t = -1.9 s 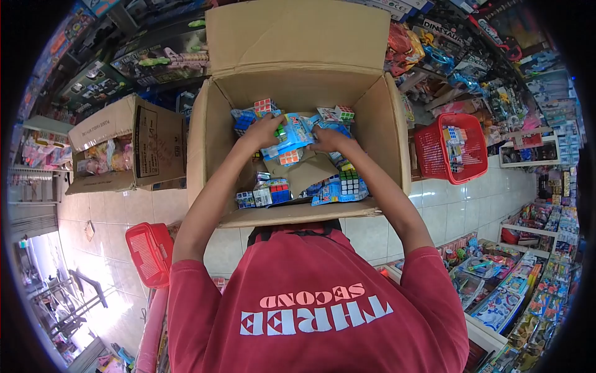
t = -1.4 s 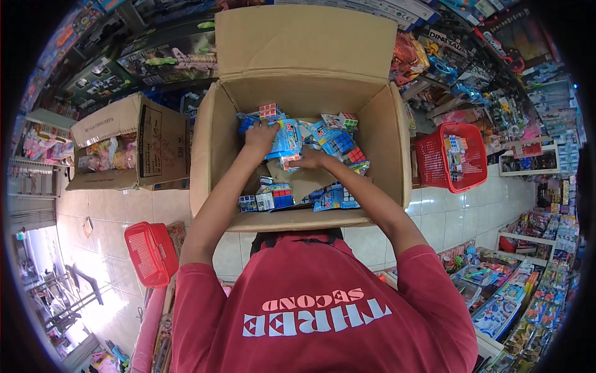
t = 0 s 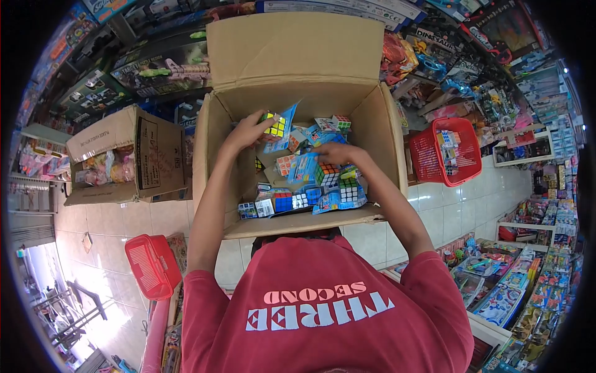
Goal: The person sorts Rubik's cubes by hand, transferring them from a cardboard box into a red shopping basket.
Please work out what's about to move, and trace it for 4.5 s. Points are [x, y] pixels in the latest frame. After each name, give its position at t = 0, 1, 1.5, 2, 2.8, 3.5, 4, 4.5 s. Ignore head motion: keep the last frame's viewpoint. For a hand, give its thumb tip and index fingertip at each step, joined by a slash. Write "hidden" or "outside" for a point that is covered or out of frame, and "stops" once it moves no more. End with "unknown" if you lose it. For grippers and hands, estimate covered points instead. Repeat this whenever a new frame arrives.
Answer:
blue carded Rubik's cube pack with white and red faces: [314, 169] [287, 123] [276, 124] [274, 128] [345, 158] [436, 213] [455, 205] [473, 172]
blue MAGIC Rubik's cube pack with green face: hidden hidden hidden [328, 150] [382, 127] [465, 191] [482, 191] [488, 159]
blue Rubik's cube pack with brown cardboard back: [278, 127] [268, 143] hidden hidden hidden [421, 218] [450, 188] [466, 168]
left hand: [276, 118]/[269, 117] [277, 104]/[281, 109] [271, 108]/[268, 114] [270, 112]/[268, 117] [340, 124]/[339, 122] [444, 183]/[438, 184] [463, 181]/[458, 181] [477, 153]/[472, 154]
right hand: [318, 160]/[310, 154] [299, 111]/[301, 105] [305, 161]/[306, 161] [310, 153]/[308, 142] [405, 164]/[412, 160] [466, 217]/[471, 216] [478, 216]/[491, 203] [486, 170]/[494, 161]

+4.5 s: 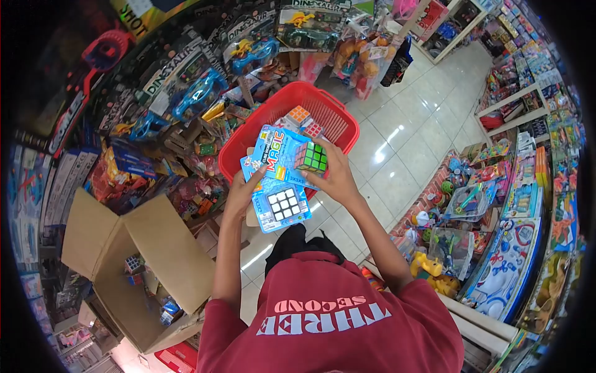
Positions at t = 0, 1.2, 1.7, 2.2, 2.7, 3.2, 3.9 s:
blue carded Rubik's cube pack with white and red faces: [278, 199] [243, 166] [248, 163] [250, 148] [250, 126] [275, 138] [268, 140]
blue MAGIC Rubik's cube pack with green face: [292, 157] [291, 111] [288, 118] [297, 112] stops
blue Rubik's cube pack with brown cardboard back: [251, 213] [238, 185] [242, 187] [249, 170] [256, 154] [225, 151] [220, 162]
left hand: [264, 167]/[269, 168] [220, 150]/[224, 149] [224, 147]/[227, 149] [227, 138]/[231, 136] [241, 144]/[246, 134] [218, 161]/[220, 154] [211, 173]/[214, 166]
right hand: [306, 173]/[318, 139] [307, 110]/[293, 95] [306, 118]/[291, 98] [268, 149]/[256, 123] [266, 120]/[264, 110] [279, 145]/[278, 118] [264, 150]/[260, 123]

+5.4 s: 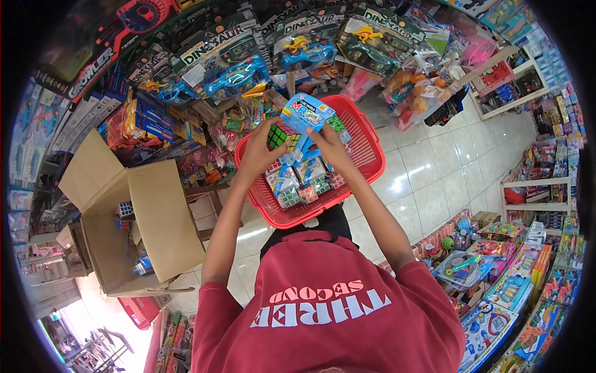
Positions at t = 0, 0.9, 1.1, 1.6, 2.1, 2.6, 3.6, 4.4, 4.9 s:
blue Rubik's cube pack with brown cardboard back: [297, 125] [307, 129] stops
left hand: [288, 143]/[281, 120] [303, 143]/[293, 118] [301, 144]/[293, 117] [299, 141]/[286, 116] [297, 243]/[300, 248] [283, 259]/[283, 258] [226, 296]/[228, 297] [122, 310]/[121, 305] [113, 257]/[115, 252]
right hand: [309, 130]/[308, 125] [336, 130]/[340, 122] [333, 136]/[336, 125] [335, 147]/[338, 134] [336, 233]/[332, 238] [325, 247]/[326, 246] [262, 283]/[266, 279] [140, 328]/[143, 319] [129, 262]/[131, 249]

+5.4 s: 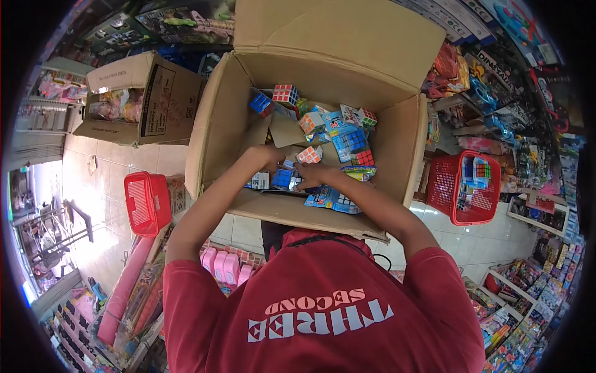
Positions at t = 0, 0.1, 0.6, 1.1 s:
left hand: [271, 176]/[280, 164] [269, 180]/[281, 168] [255, 186]/[255, 173] [270, 177]/[264, 164]
right hand: [297, 191]/[297, 164] [288, 189]/[291, 163] [280, 180]/[287, 158] [280, 167]/[281, 147]

